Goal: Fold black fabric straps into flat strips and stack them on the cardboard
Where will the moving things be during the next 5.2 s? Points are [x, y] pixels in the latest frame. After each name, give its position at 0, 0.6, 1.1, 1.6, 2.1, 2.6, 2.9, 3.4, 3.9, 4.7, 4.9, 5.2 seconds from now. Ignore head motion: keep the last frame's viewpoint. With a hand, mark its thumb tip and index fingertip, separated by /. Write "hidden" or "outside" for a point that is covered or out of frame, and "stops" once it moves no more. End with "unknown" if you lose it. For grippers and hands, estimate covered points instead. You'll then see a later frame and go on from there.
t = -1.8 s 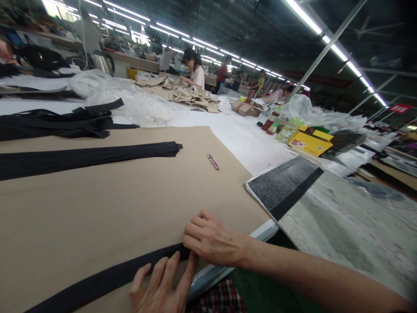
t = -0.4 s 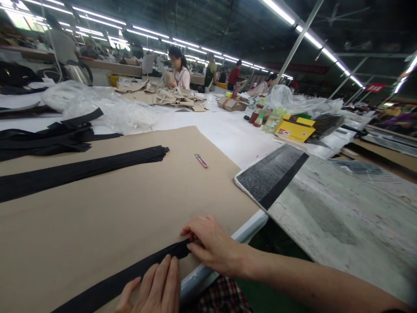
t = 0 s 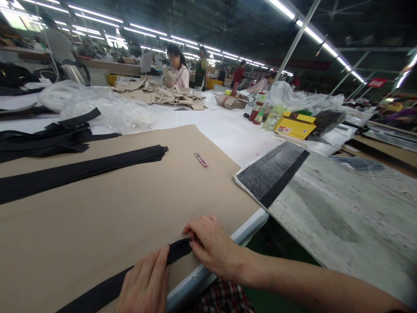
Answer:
black fabric strap: [116, 285] [114, 287] [121, 276] [123, 280] [181, 239] [130, 276] [129, 279] [180, 261] [187, 247] [196, 238] stops
left hand: [164, 274]/[168, 249] [161, 267]/[173, 241] [177, 247]/[181, 231] [175, 249]/[179, 232] [173, 247]/[178, 230] [183, 235]/[194, 221] [186, 234]/[189, 235] [186, 237]/[181, 248] [185, 251]/[185, 242] [177, 257]/[191, 233] stops
right hand: [196, 242]/[186, 237] [199, 243]/[188, 231] [196, 240]/[184, 227] [202, 233]/[190, 226] [195, 238]/[188, 215] [195, 233]/[184, 215] [194, 238]/[183, 219] [191, 248]/[183, 234] [206, 231]/[202, 234] [203, 223]/[199, 228] [205, 224]/[200, 230] [206, 226]/[202, 231]

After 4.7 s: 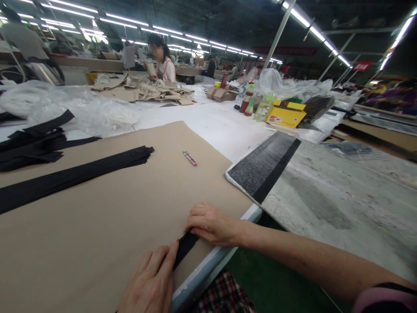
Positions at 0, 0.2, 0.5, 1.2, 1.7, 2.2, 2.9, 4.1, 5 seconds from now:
black fabric strap: [184, 247] [185, 248] [186, 247] [188, 248] [178, 251] [178, 255] [163, 290] [163, 290] [162, 276]
left hand: [164, 270]/[178, 242] [164, 270]/[181, 240] [163, 271]/[182, 241] [160, 274]/[185, 240] [159, 275]/[185, 242] [158, 268]/[171, 240] [169, 271]/[175, 264] [167, 273]/[172, 259] [174, 278]/[172, 253]
right hand: [192, 229]/[187, 235] [194, 230]/[189, 236] [195, 232]/[191, 238] [198, 235]/[191, 241] [200, 236]/[188, 222] [194, 242]/[193, 238] [177, 269]/[168, 269] [175, 271]/[165, 269] [175, 260]/[169, 261]

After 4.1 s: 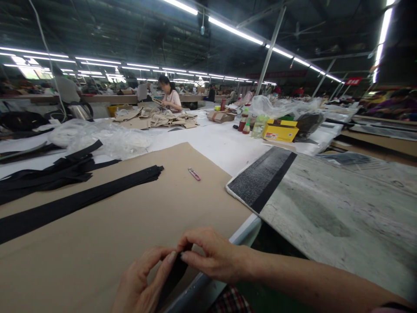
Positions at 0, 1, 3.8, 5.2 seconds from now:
black fabric strap: [175, 274] [174, 264] [136, 241] [172, 253]
white glue bottle with green nozzle: hidden hidden [147, 244] [211, 234]
left hand: [178, 256]/[181, 252] [182, 263]/[180, 248] [124, 255]/[129, 227] [170, 254]/[168, 263]
right hand: [183, 258]/[176, 257] [184, 250]/[179, 251] [154, 242]/[152, 227] [220, 228]/[208, 221]

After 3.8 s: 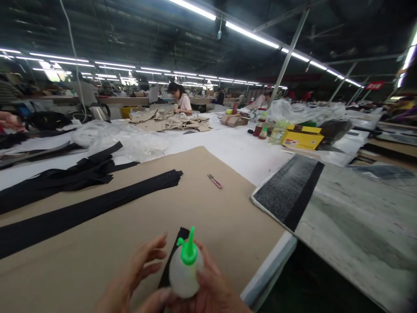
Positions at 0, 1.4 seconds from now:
black fabric strap: [171, 261] [207, 276]
white glue bottle with green nozzle: [186, 268] [258, 261]
left hand: [162, 279]/[161, 243] [206, 278]/[205, 289]
right hand: [198, 269]/[185, 245] [271, 256]/[249, 243]

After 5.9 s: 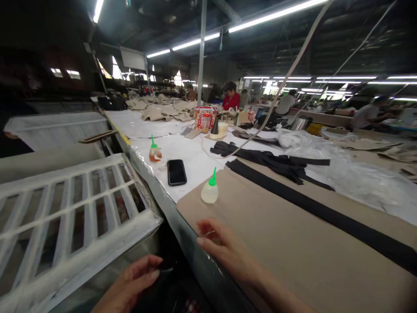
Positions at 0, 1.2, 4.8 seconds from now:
black fabric strap: [168, 268] [208, 300] [213, 207]
left hand: [159, 270]/[162, 262] [198, 296]/[194, 292] [159, 192]/[164, 177]
right hand: [201, 241]/[198, 229] [204, 284]/[196, 268] [277, 233]/[270, 223]

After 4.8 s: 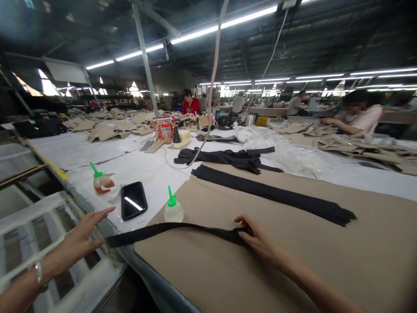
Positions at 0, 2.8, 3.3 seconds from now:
right hand: [243, 232]/[236, 222] outside unknown

